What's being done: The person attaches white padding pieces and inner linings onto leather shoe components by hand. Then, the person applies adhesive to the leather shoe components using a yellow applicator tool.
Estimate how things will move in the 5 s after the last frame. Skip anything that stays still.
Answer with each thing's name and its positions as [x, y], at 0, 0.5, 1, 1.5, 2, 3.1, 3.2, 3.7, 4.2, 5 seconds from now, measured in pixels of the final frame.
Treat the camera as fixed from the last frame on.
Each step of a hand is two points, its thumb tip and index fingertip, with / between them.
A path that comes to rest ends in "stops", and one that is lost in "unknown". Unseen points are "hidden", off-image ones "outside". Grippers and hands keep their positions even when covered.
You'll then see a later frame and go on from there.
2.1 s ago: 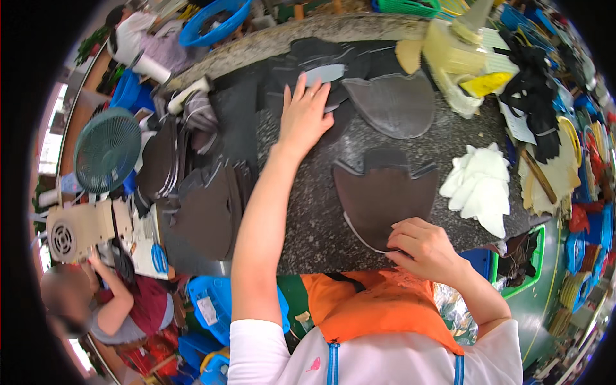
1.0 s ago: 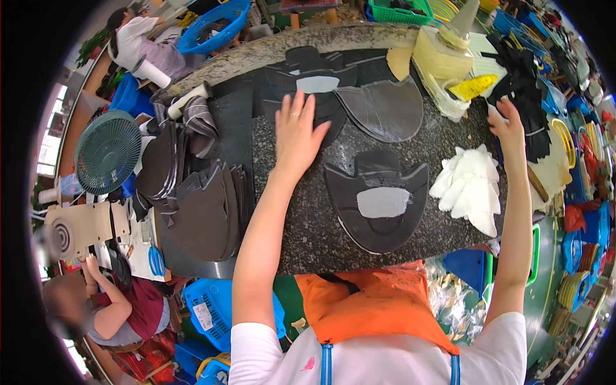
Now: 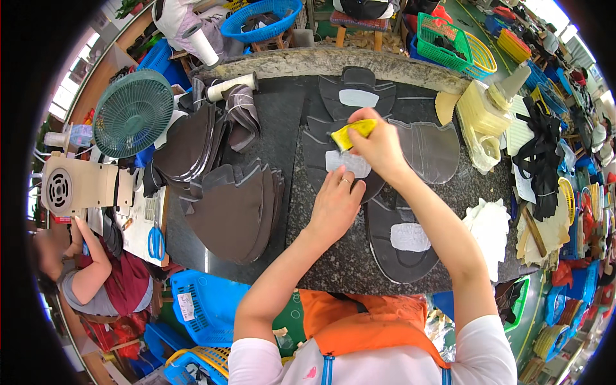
yellow glue applicator: [352, 133] [371, 102] [382, 78] [399, 63] [336, 75] [505, 144] stops
black leather shoe upper with grey patch: [358, 98] [358, 98] [358, 98] [352, 103] [271, 97] [299, 99] stops
white padding piece: hidden hidden hidden hidden hidden hidden [486, 243] [534, 259] [469, 236] [469, 252]
left hand: [355, 203]/[363, 182] [353, 203]/[356, 185] [326, 107]/[314, 104] [325, 95]/[315, 90] [259, 84]/[259, 67] [402, 302]/[413, 281] [407, 301]/[419, 278] [463, 268]/[474, 238] [446, 259]/[472, 234] [451, 268]/[462, 255]
right hand: [357, 132]/[359, 124] [368, 98]/[368, 90] [384, 78]/[383, 73] [399, 63]/[396, 57] [340, 80]/[332, 76] [488, 225]/[494, 210] [476, 256]/[477, 240] [552, 242]/[548, 237] [460, 252]/[466, 245] [470, 267]/[471, 267]

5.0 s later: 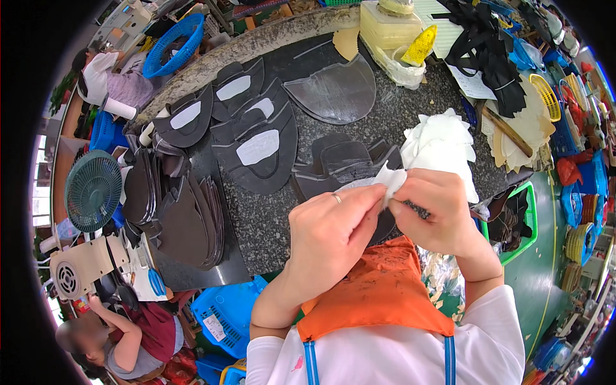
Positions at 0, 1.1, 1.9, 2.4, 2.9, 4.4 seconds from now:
white padding piece: [389, 183] [358, 174] [354, 190] [308, 166] [310, 166] [366, 219]
white padding piece: hidden hidden hidden [421, 166] [447, 164] [447, 164]
left hand: [375, 209]/[380, 190] [356, 207]/[356, 188] [348, 202]/[350, 198] [247, 169]/[257, 163] [260, 170]/[271, 165] [377, 248]/[378, 218]
right hand: [402, 200]/[400, 199] [376, 204]/[372, 197] [366, 208]/[380, 201] [458, 154]/[468, 175] [477, 160]/[482, 140] [365, 122]/[360, 114]

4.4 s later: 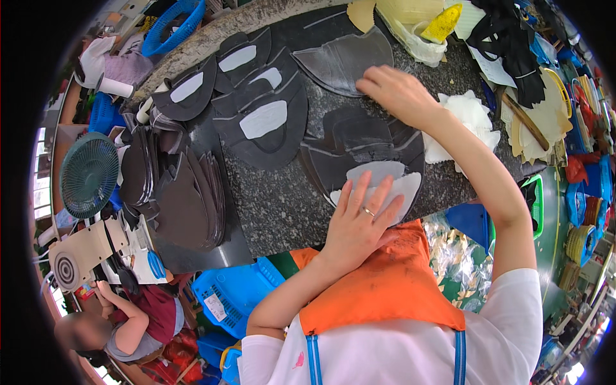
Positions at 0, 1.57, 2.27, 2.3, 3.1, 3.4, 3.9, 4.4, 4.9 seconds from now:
white padding piece: [381, 197] [354, 210] hidden hidden hidden hidden hidden hidden hidden
white padding piece: [472, 135] [472, 135] [472, 135] [472, 135] [472, 135] [472, 135] [472, 135] [472, 135] [471, 150]
brown lining piece: [348, 62] [380, 176] [374, 191] [373, 194] [390, 202] [380, 214] [369, 182] [364, 175] [364, 175]
clear backing film: hidden [380, 192] [436, 197] [440, 202] hidden hidden hidden hidden hidden
left hand: [390, 229]/[394, 197] [334, 175]/[345, 165] [333, 155]/[344, 157] [332, 153]/[344, 155] [356, 199]/[368, 187] [330, 201]/[328, 200] [325, 167]/[313, 174] [281, 175]/[273, 141] [268, 163]/[267, 147]
right hand: [383, 94]/[378, 85] [387, 192]/[401, 199] [456, 188]/[453, 180] [463, 189]/[459, 181] [453, 179]/[420, 170] [428, 186]/[421, 184] [409, 156]/[422, 164] [468, 169]/[476, 144] [505, 159]/[499, 140]

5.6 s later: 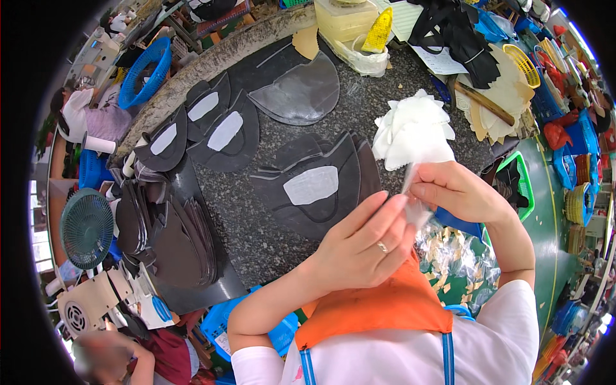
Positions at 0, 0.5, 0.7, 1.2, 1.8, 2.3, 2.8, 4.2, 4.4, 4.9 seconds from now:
white padding piece: [414, 193] [320, 204] [326, 196] [350, 247] [345, 245] [344, 250] [332, 218] [323, 211] [282, 218] [282, 218]
brown lining piece: [301, 91] [301, 91] [301, 91] [301, 91] [301, 91] [301, 91] [301, 91] [321, 105] [357, 192] [343, 190]
clear backing film: hidden hidden hidden hidden [369, 252] [423, 194] hidden hidden hidden hidden
left hand: [403, 233]/[408, 227] [310, 240]/[304, 244] [315, 237]/[323, 244] [338, 267]/[345, 276] [344, 269]/[332, 279] [296, 282]/[289, 282] [300, 230]/[292, 242] [358, 230]/[352, 201] [341, 218]/[329, 198] [318, 209]/[323, 199]
right hand: [417, 190]/[412, 195] [448, 175]/[436, 166] [424, 273]/[404, 263] [395, 270]/[388, 257] [375, 248]/[374, 239] [443, 158]/[433, 149] [361, 209]/[364, 206] [367, 139]/[365, 137] [341, 200]/[341, 202] [330, 211]/[327, 210]

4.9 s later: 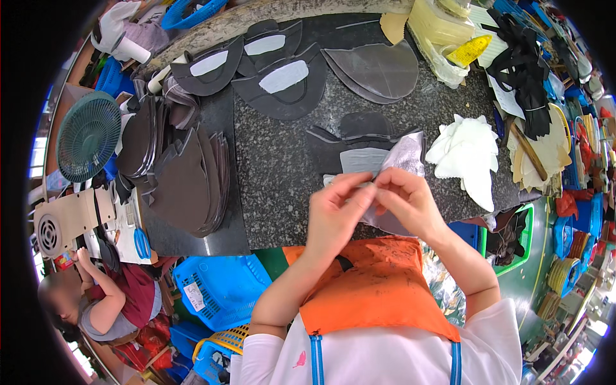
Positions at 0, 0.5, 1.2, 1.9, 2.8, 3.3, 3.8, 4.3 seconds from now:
brown lining piece: [398, 178] [379, 189] [374, 185] [402, 212] [399, 216] [371, 177] [369, 176] [369, 171]
clear backing film: hidden [377, 200] [422, 196] hidden hidden hidden hidden hidden
left hand: [370, 188]/[376, 180] [332, 181]/[344, 175] [326, 151]/[338, 150] [414, 262]/[419, 238] [349, 223]/[353, 217] [318, 164]/[311, 165] [334, 172]/[338, 163] [288, 121]/[285, 98]
right hand: [379, 194]/[376, 192] [385, 204]/[393, 208] [452, 187]/[448, 179] [425, 230]/[398, 226] [432, 201]/[428, 193] [406, 163]/[411, 157] [400, 157]/[414, 163] [482, 169]/[484, 162]

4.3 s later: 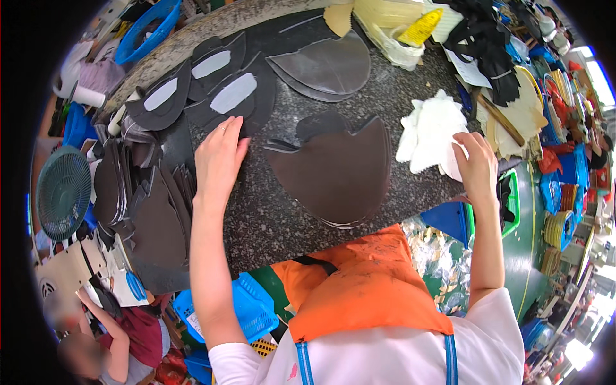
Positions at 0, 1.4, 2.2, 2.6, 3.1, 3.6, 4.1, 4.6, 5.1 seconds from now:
white padding piece: [445, 142] [455, 154] [374, 207] [347, 199] [356, 197] [354, 199] [317, 202] stops
brown lining piece: [327, 64] [327, 64] [327, 64] [327, 64] [327, 64] [370, 141] [369, 174] [358, 185] [354, 156]
left hand: [245, 139]/[237, 116] [444, 184]/[446, 182] [355, 229]/[356, 218] [317, 197]/[310, 196] [347, 221]/[337, 185] [360, 218]/[357, 191] [348, 216]/[341, 206] [317, 197]/[325, 185] [336, 176]/[338, 166]
right hand: [454, 148]/[455, 140] [464, 139]/[453, 142] [395, 209]/[390, 205] [380, 183]/[382, 184] [370, 103]/[375, 94] [389, 175]/[389, 172] [360, 206]/[356, 206] [353, 197]/[366, 201] [357, 167]/[361, 143]

